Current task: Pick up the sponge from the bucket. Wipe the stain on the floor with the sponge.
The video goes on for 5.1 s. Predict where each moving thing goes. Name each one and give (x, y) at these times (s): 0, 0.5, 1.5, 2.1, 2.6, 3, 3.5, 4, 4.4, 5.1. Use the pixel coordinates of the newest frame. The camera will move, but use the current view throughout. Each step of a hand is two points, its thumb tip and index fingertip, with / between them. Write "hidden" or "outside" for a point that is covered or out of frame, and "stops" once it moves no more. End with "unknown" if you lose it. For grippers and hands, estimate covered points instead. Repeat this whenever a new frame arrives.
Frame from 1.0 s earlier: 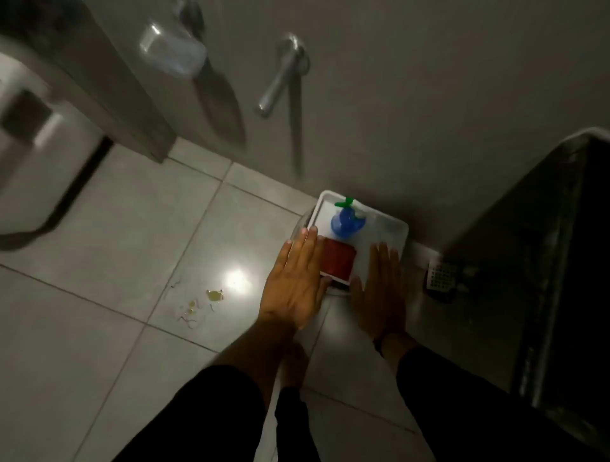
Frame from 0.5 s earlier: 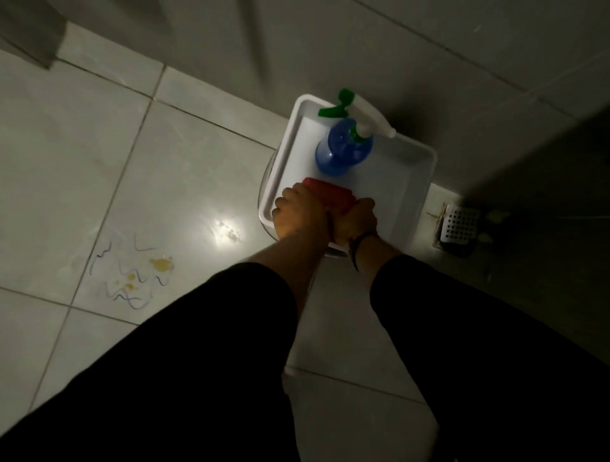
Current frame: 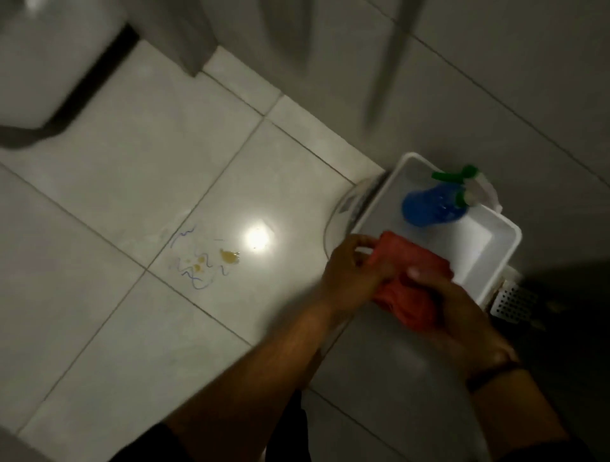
red sponge cloth: (408, 279) (223, 284) (200, 262) (186, 306) (207, 265) (206, 225) (209, 222) (183, 290) (170, 239) (213, 243)
left hand: (399, 268)/(384, 244) (172, 315)/(155, 304) (165, 298)/(146, 284) stops
right hand: (402, 274)/(375, 259) (221, 273)/(220, 273) (193, 266)/(196, 239) (196, 318)/(187, 298) (208, 274)/(207, 248) (201, 233)/(210, 207) (196, 229)/(206, 204) (185, 298)/(172, 279) (177, 250)/(166, 229) (212, 256)/(217, 233)

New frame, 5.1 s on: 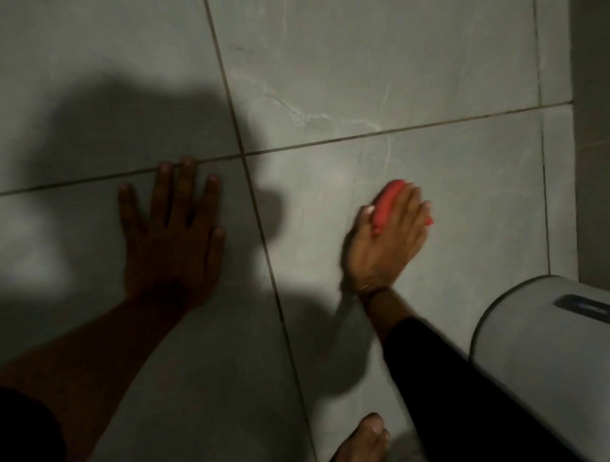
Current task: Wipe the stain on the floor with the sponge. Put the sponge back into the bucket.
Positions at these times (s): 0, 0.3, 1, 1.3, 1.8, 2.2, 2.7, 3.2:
red sponge cloth: (398, 211) (394, 253) (402, 165) (282, 297) (369, 201) outside outside outside
left hand: (213, 228)/(203, 175) (210, 230)/(201, 176) (208, 228)/(197, 176) (211, 224)/(202, 172) (216, 232)/(206, 179) outside outside outside
right hand: (351, 223)/(390, 196) (369, 258)/(386, 227) (355, 161)/(392, 133) (261, 311)/(252, 277) (331, 225)/(358, 188) outside outside outside

